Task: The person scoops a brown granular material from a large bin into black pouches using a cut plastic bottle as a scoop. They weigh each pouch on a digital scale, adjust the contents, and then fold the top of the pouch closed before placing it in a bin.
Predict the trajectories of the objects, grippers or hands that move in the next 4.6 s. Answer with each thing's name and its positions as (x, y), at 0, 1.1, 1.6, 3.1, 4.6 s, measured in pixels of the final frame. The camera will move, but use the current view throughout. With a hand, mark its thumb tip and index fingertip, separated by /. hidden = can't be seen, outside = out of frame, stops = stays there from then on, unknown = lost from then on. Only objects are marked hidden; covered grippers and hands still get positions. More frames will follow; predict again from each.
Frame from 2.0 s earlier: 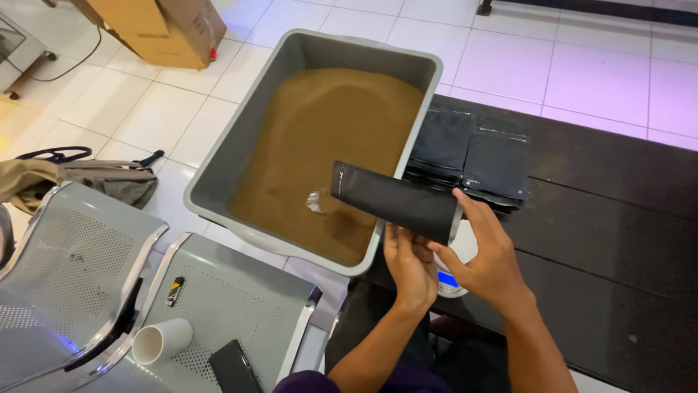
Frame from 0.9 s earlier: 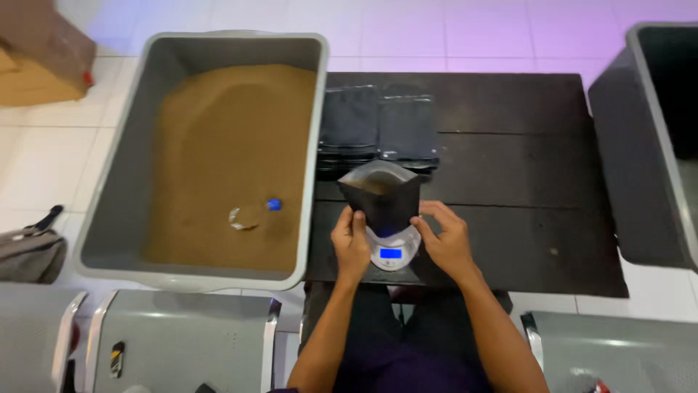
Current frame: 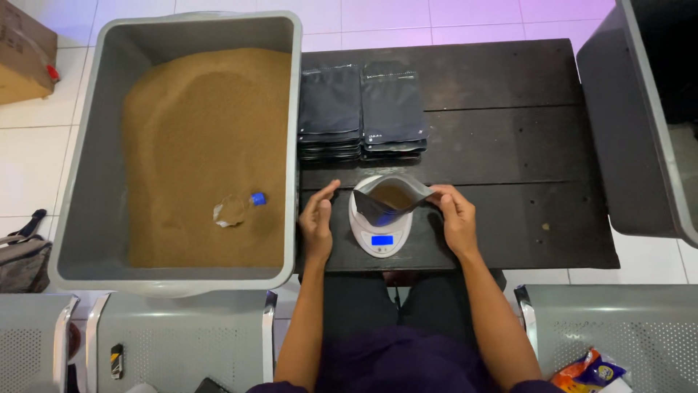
black stand-up pouch: (388, 200) (389, 198) (342, 181) (387, 191) (385, 189)
left hand: (325, 199)/(335, 185) (365, 205)/(360, 191) (327, 193)/(331, 193) (353, 199)/(359, 188) (356, 198)/(357, 193)
right hand: (445, 192)/(428, 190) (408, 208)/(416, 206) (372, 220)/(397, 169) (409, 202)/(410, 201) (409, 200)/(411, 200)

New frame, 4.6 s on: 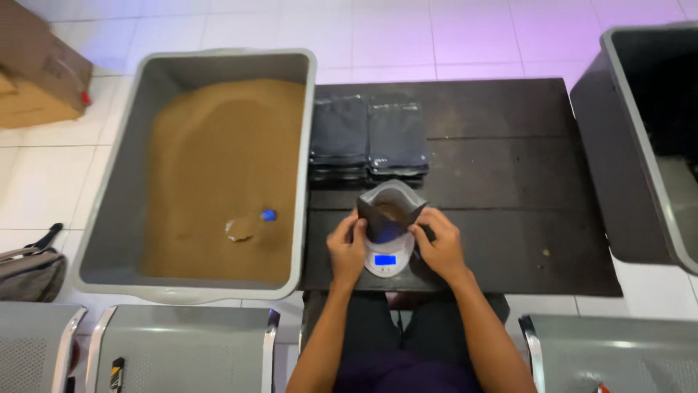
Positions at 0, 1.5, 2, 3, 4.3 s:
black stand-up pouch: (389, 213) (332, 188) (398, 215) (391, 220) (469, 220)
left hand: (362, 221)/(362, 216) (324, 212)/(318, 194) (365, 222)/(368, 209) (330, 227)/(337, 208) (447, 207)/(444, 204)
right hand: (411, 224)/(414, 224) (387, 207)/(391, 187) (413, 229)/(416, 227) (443, 226)/(437, 216) (504, 215)/(507, 223)

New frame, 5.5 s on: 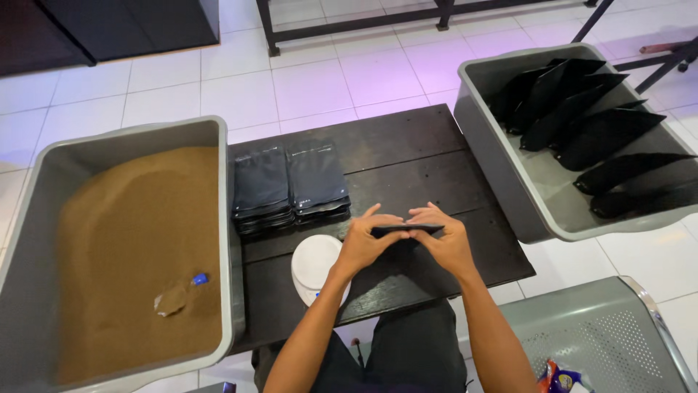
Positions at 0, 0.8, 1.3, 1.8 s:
black stand-up pouch: (406, 231) (404, 234) (430, 213) (581, 131)
left hand: (408, 233)/(405, 225) (403, 229)/(408, 221) (403, 218)/(422, 206) (568, 128)/(569, 124)
right hand: (406, 231)/(411, 226) (420, 227)/(417, 221) (427, 226)/(446, 194) (555, 152)/(601, 121)

